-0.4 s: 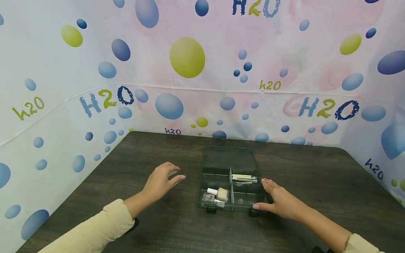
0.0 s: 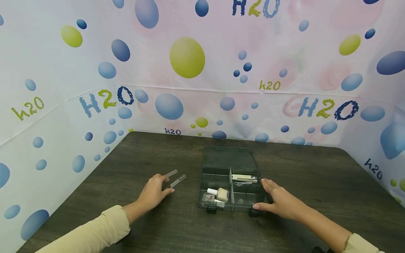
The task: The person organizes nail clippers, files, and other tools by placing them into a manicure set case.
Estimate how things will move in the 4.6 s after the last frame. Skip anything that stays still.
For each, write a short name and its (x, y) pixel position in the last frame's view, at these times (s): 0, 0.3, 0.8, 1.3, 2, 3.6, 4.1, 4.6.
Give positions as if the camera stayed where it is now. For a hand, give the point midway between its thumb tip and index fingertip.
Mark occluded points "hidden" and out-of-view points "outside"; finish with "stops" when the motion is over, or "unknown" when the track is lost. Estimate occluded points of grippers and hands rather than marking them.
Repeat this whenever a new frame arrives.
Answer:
clear glass nail file: (177, 181) (177, 182) (177, 182) (177, 183) (187, 169) (217, 182) stops
left hand: (171, 187) (167, 190) (166, 191) (167, 187) (177, 174) (207, 182) (208, 179) (196, 167)

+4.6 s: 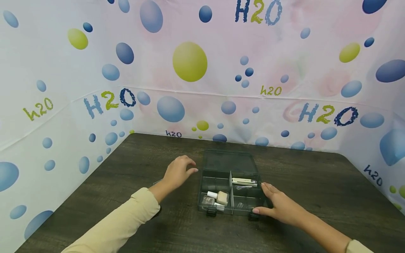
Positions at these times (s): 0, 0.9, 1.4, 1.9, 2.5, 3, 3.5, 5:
clear glass nail file: (168, 178) (168, 178) (167, 179) (167, 179) (169, 178) (173, 175) (180, 167) (217, 176)
left hand: (196, 170) (164, 176) (157, 184) (156, 185) (158, 183) (162, 180) (169, 171) (207, 177)

